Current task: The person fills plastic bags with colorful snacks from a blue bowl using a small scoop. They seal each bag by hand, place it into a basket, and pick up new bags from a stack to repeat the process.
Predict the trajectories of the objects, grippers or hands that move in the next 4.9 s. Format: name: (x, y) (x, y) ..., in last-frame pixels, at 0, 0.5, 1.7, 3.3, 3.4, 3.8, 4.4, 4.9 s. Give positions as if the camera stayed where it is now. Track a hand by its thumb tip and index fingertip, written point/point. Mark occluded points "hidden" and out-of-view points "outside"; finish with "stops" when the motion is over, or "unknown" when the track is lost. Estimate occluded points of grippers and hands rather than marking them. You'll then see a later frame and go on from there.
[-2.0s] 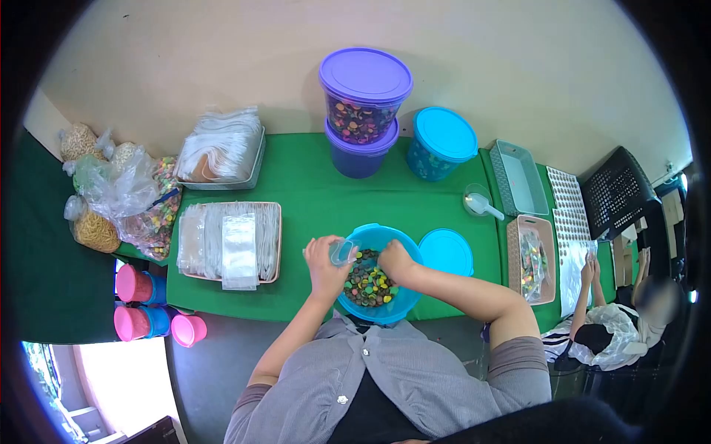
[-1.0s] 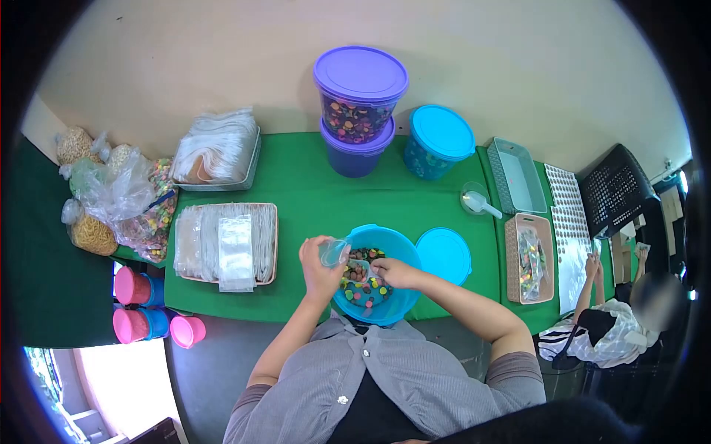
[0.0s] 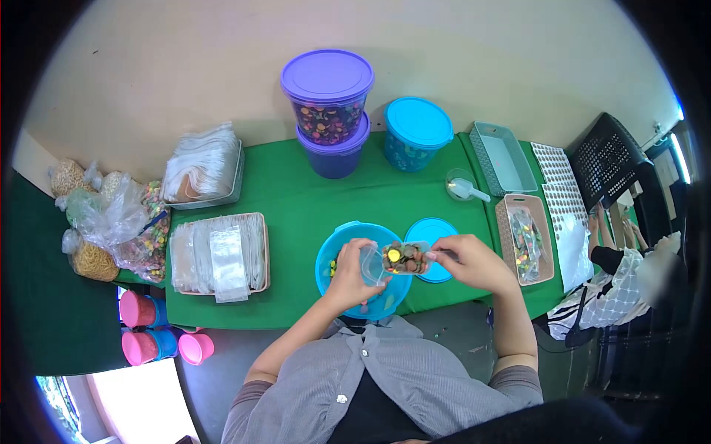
small translucent scoop: (409, 259) (391, 266) (345, 257) (402, 245) (399, 247) (389, 257) (379, 266) hidden
clear zip bag: (371, 266) (368, 267) (283, 260) (371, 269) (372, 269) (371, 268) (334, 245) (377, 258)
left hand: (385, 280)/(371, 244) (382, 280)/(374, 250) (291, 251)/(260, 239) (384, 281)/(368, 248) (385, 281)/(368, 248) (385, 279)/(369, 247) (354, 246)/(329, 221) (380, 255)/(367, 219)
right hand: (434, 257)/(436, 257) (404, 260)/(406, 247) (344, 249)/(342, 248) (436, 205)/(437, 212) unknown

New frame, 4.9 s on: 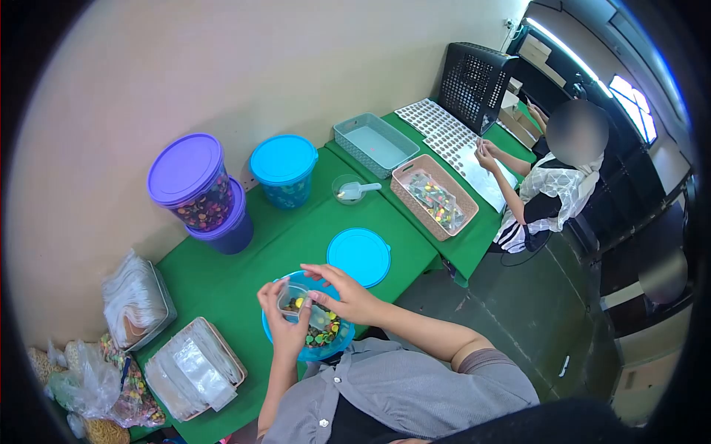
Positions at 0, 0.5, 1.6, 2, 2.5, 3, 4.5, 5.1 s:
clear zip bag: (302, 305) (307, 304) (312, 311) (318, 301) (303, 286) (431, 191) hidden hidden
clear zip bag: (204, 376) (204, 376) (204, 376) (204, 376) (204, 376) (204, 376) (268, 324) (288, 334)
left hand: (304, 300)/(275, 279) (294, 303)/(285, 296) (292, 307)/(301, 296) (326, 309)/(315, 293) (303, 295)/(294, 281) (225, 323)/(215, 313) (263, 345)/(248, 340) (284, 343)/(257, 332)
right hand: (312, 298)/(305, 270) (306, 294)/(302, 290) (305, 289)/(301, 277) (324, 267)/(310, 274) (341, 281)/(336, 273) (453, 189)/(450, 191) (269, 324)/(258, 308) (281, 335)/(271, 318)

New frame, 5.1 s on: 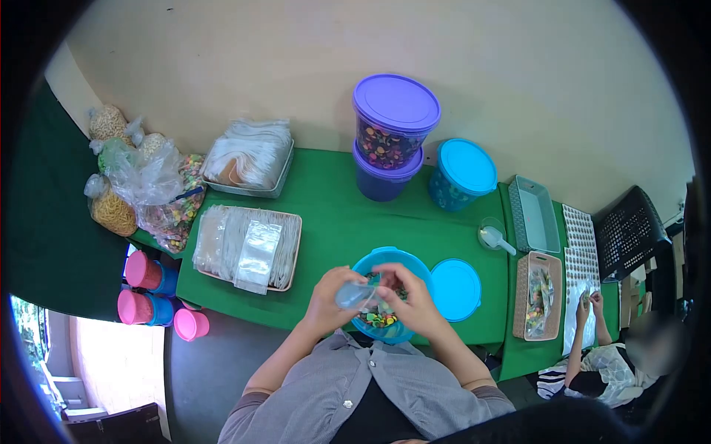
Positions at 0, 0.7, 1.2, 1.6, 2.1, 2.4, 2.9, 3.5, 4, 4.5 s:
blue plastic bowl: (389, 295) (389, 295) (382, 244) (382, 244) (382, 244) (387, 249) (401, 269) (391, 259) (372, 243) (372, 243)
small translucent scoop: (386, 297) (386, 297) (386, 297) (386, 297) (377, 257) (387, 265) (380, 257) (371, 246) (381, 241) (413, 226)
clear zip bag: (358, 294) (352, 285) (319, 263) (332, 262) (326, 230) (338, 230) (371, 260) (338, 247) (318, 238) (365, 227)
left hand: (369, 304)/(360, 277) (327, 271)/(318, 249) (270, 239)/(275, 225) (307, 263)/(281, 224) (340, 237)/(327, 217) (350, 241)/(341, 221) (378, 264)/(373, 243) (354, 254)/(344, 234) (332, 238)/(316, 223) (379, 233)/(366, 208)
right hand: (376, 296)/(379, 277) (417, 273)/(435, 250) (412, 240)/(422, 228) (343, 292)/(343, 245) (378, 243)/(372, 232) (396, 249)/(389, 243) (411, 269)/(412, 265) (385, 256)/(379, 261) (402, 246)/(400, 254) (434, 223)/(434, 238)

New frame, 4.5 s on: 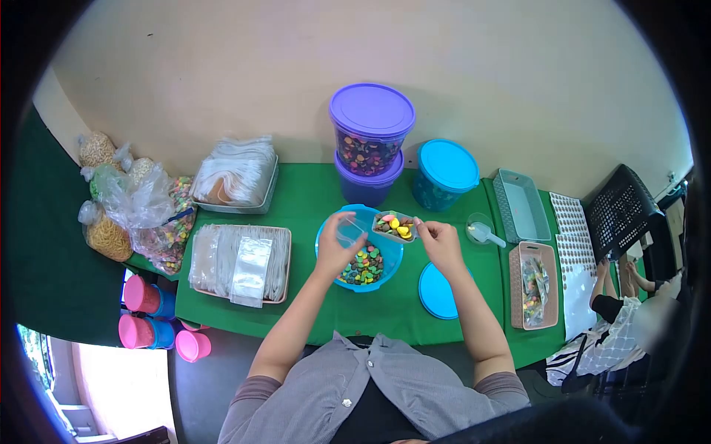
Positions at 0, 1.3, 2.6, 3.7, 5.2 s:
blue plastic bowl: (359, 248) (359, 248) (382, 260) stops
small translucent scoop: (398, 228) (377, 228) (390, 272) (385, 273) hidden
clear zip bag: (351, 233) (336, 234) (358, 248) (341, 226) (390, 274)
left hand: (365, 237)/(350, 214) (347, 237)/(334, 220) (367, 250)/(356, 231) (344, 226)/(333, 202) (380, 272)/(382, 252)
right hand: (416, 221)/(418, 237) (379, 220)/(398, 227) (400, 265)/(407, 264) (400, 269)/(392, 265) (389, 268)/(400, 245)

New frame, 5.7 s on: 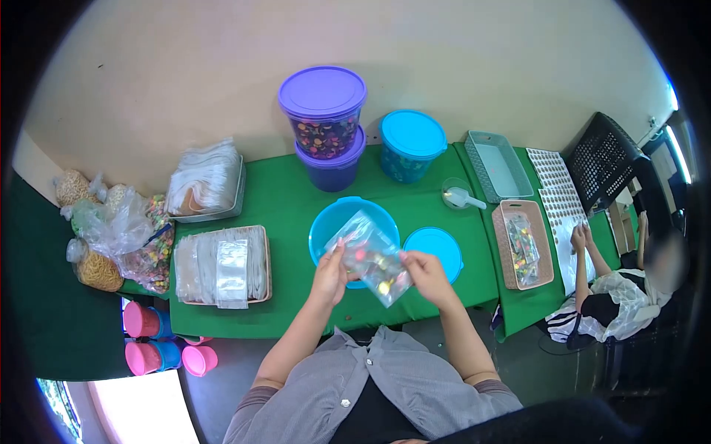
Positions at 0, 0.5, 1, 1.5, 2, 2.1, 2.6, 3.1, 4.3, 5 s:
clear zip bag: (372, 259) (377, 256) (453, 217) (523, 241) stops
clear zip bag: (231, 273) (231, 273) (231, 273) (231, 273) (231, 273) (231, 273) (233, 268) (230, 268) (313, 268) (319, 272)
left hand: (338, 239)/(356, 235) (389, 265)/(393, 257) (377, 241)/(382, 235) (314, 236)/(313, 227) (290, 257)/(292, 250) (277, 262)/(279, 256) (249, 294)/(234, 276) (228, 290)/(224, 279) (307, 274)/(297, 273) (326, 284)/(319, 257)
right hand: (401, 257)/(400, 271) (407, 260)/(406, 274) (474, 239)/(470, 240) (502, 258)/(513, 259) (346, 324)/(343, 318) (346, 324)/(343, 320) (338, 256)/(336, 243) (291, 263)/(286, 251) (317, 269)/(319, 258) (324, 282)/(339, 279)

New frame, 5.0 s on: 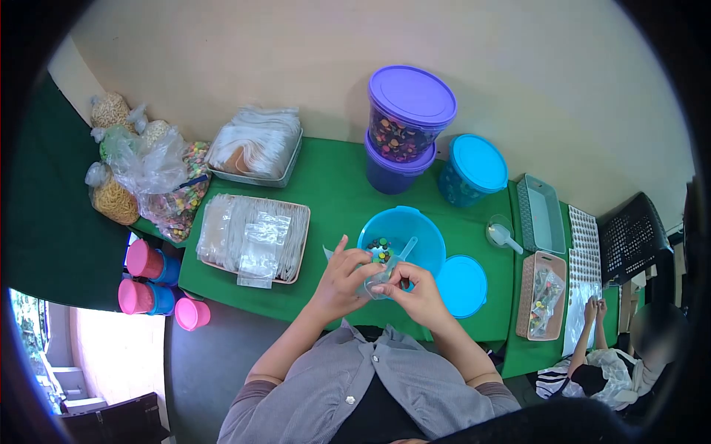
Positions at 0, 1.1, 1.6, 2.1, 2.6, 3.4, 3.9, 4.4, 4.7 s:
blue plastic bowl: (401, 249) (401, 249) (401, 249) (396, 263) (401, 267) (403, 266) (387, 254) stops
small translucent scoop: (399, 261) (399, 261) (395, 267) (384, 254) (403, 252) (383, 247) (400, 248) (410, 247) (434, 235)
clear zip bag: (372, 279) (346, 269) (342, 236) (350, 254) (365, 261) (356, 257) (334, 249) (320, 239) (387, 234)
left hand: (373, 291)/(382, 266) (332, 265)/(327, 234) (361, 242)/(340, 224) (363, 259)/(352, 239) (375, 265)/(368, 246) (370, 258)/(357, 240) (349, 247)/(333, 232) (344, 230)/(318, 216) (399, 246)/(385, 213)
right hand: (377, 291)/(392, 292) (357, 297)/(363, 250) (394, 240)/(388, 236) (409, 263)/(408, 262) (416, 268)/(417, 265) (390, 259)/(382, 266) (425, 250)/(423, 268) (434, 248)/(433, 264) (461, 233)/(460, 247)

